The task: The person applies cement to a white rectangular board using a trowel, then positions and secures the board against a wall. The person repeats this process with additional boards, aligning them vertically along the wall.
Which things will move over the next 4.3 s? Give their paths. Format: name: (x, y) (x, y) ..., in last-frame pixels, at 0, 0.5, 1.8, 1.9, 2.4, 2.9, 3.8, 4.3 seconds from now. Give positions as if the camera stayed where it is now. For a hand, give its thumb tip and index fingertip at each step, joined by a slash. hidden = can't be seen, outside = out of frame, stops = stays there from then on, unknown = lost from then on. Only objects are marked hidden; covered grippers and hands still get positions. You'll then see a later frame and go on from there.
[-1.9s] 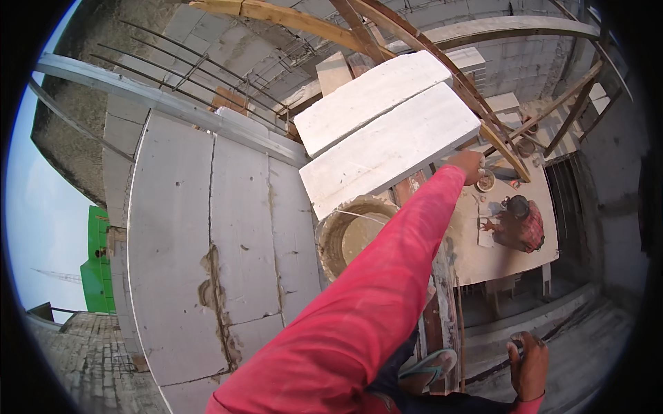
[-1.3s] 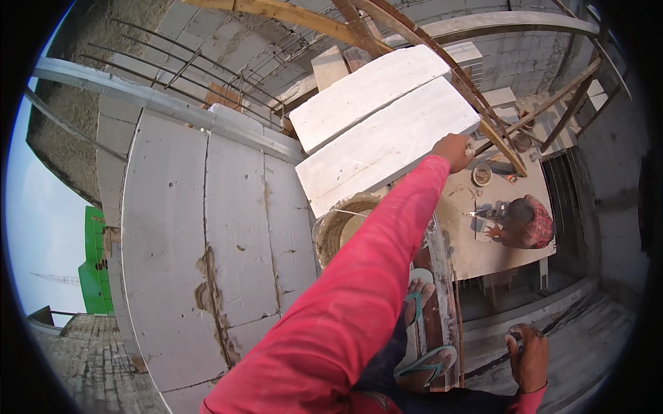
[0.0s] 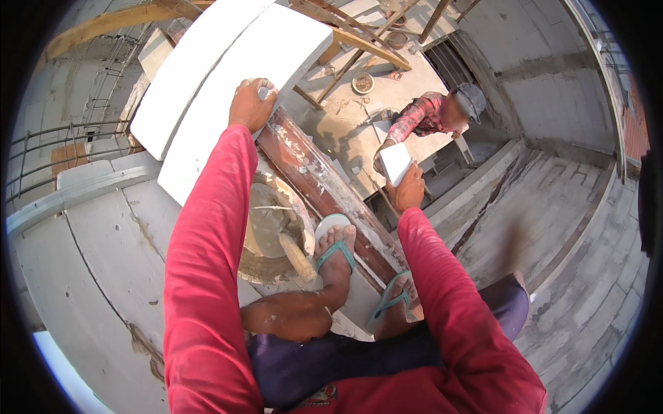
small white concrete block: (395, 162) (471, 185) hidden hidden hidden hidden (32, 213) (27, 211)
left hand: (274, 91)/(269, 86) (313, 72)/(315, 74) unknown
right hand: (388, 186)/(415, 161) (466, 242)/(519, 187) unknown

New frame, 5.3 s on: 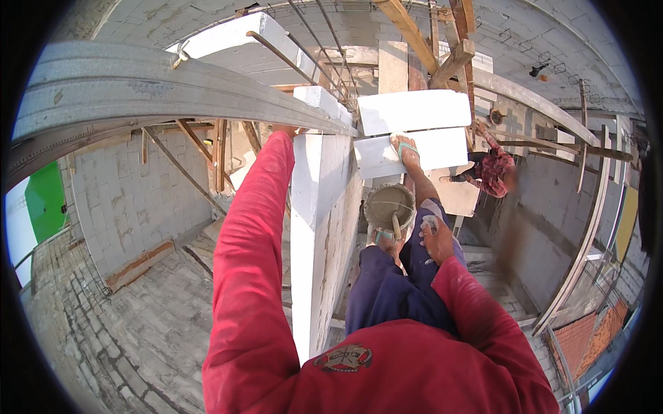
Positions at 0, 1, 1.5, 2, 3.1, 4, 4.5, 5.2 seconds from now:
small white concrete block: (315, 106) (306, 106) (252, 126) (278, 274) (370, 251) (369, 238) (371, 245) (368, 236)
wooden-handled trowel: (396, 220) (396, 220) (396, 220) (396, 220) (403, 225) (405, 231) (400, 236) (401, 255)
left hand: (315, 116)/(295, 103) (298, 121)/(280, 106) (244, 132)/(235, 132) (255, 318)/(255, 289) (347, 260)/(360, 256) (347, 243)/(361, 240) (350, 248)/(363, 246) (349, 245)/(360, 240)
right hand: (424, 224)/(426, 221) (424, 221)/(430, 214) (419, 230)/(421, 224) (403, 241)/(406, 237) (404, 246)/(412, 237) (409, 258)/(414, 248) (407, 257)/(411, 246) (409, 275)/(412, 264)

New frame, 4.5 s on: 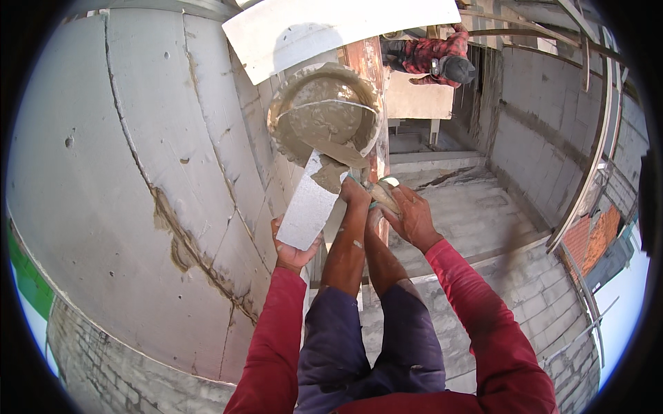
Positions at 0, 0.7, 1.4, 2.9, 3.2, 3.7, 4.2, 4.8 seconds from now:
small white concrete block: (313, 200) (302, 187) (302, 188) (316, 171) (306, 172) (309, 175) (307, 183) (304, 178)
wooden-handled trowel: (363, 174) (373, 219) (361, 156) (357, 205) (390, 195) (366, 246) (379, 193) (390, 208)
left hand: (277, 216)/(299, 207) (268, 215)/(288, 199) (281, 234)/(295, 212) (281, 212)/(299, 200) (272, 214)/(290, 199) (281, 215)/(297, 200) (274, 225)/(292, 204) (270, 220)/(289, 204)
right hand: (387, 210)/(391, 188) (399, 253)/(401, 228) (380, 186)/(376, 183) (396, 221)/(386, 224) (421, 221)/(415, 217) (406, 235)/(392, 260) (413, 205)/(395, 217) (421, 235)/(419, 225)

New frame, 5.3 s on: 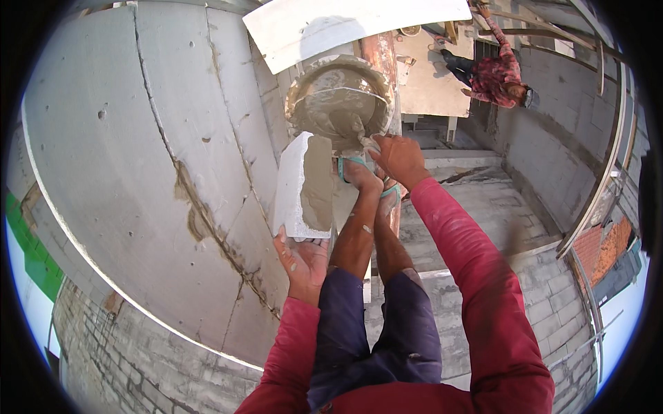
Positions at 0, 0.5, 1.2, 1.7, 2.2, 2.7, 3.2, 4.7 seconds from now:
small white concrete block: (305, 186) (315, 173) (309, 175) (280, 334) (117, 388) hidden hidden hidden
wooden-handled trowel: (356, 130) (366, 194) (404, 191) (377, 168) (349, 145) stops
left hand: (278, 228)/(292, 207) (290, 216)/(305, 197) (279, 225)/(300, 206) (236, 369)/(272, 328) outside/(122, 389) unknown
right hand: (373, 154)/(379, 140) (394, 239)/(399, 217) (411, 235)/(421, 215) (406, 178)/(406, 153) (500, 173)/(509, 146) (541, 183)/(549, 152) unknown

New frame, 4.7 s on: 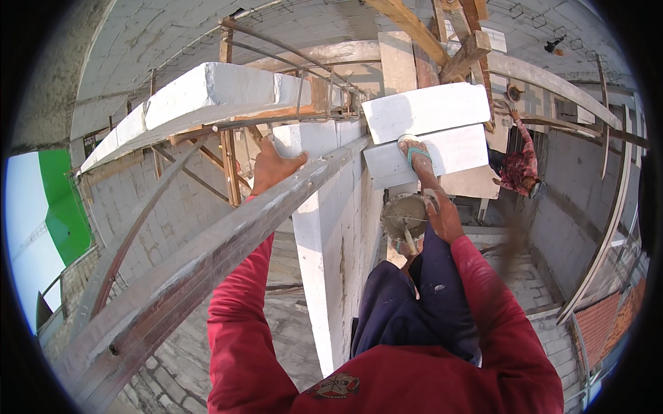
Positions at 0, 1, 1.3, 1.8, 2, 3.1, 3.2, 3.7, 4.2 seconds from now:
small white concrete block: (305, 141) (306, 146) (301, 157) (303, 144) (304, 144) (307, 141) (307, 141) (309, 137) (300, 145)
left hand: (305, 155)/(274, 141) (306, 157)/(297, 144) (308, 153)/(296, 140) (318, 147)/(305, 131) (319, 147)/(306, 134) (324, 147)/(316, 142) (325, 147)/(315, 142) (324, 146)/(312, 140) (312, 151)/(306, 144)
right hand: (427, 203)/(430, 191) (428, 210)/(430, 196) (435, 221)/(437, 210) (426, 206)/(428, 193) (383, 131)/(381, 119) (328, 127)/(324, 109) (327, 128)/(320, 110) (330, 126)/(327, 103) (333, 126)/(320, 113)

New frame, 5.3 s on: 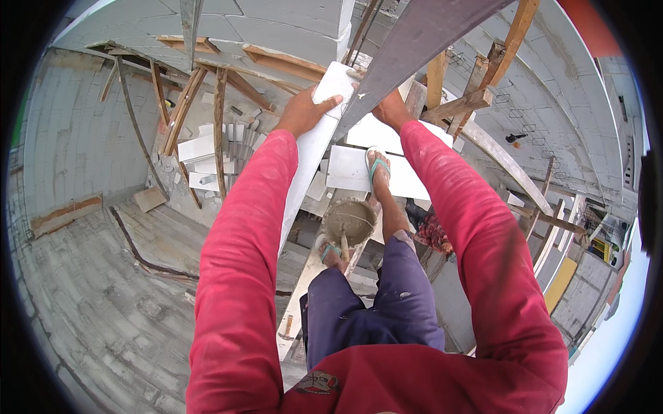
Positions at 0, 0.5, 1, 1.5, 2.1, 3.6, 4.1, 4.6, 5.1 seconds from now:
left hand: (341, 98)/(326, 93) (341, 96)/(326, 89) (341, 98)/(322, 87) (343, 98)/(326, 92) (328, 124)/(322, 97) (359, 121)/(353, 118) (354, 116)/(349, 118) (354, 116)/(358, 114) (335, 120)/(339, 121)
right hand: (354, 89)/(356, 79) (353, 89)/(358, 75) (356, 87)/(355, 77) (354, 88)/(352, 76) (377, 100)/(374, 88) (383, 122)/(376, 121) (382, 72)/(380, 74) (409, 73)/(399, 59) (398, 70)/(397, 71)

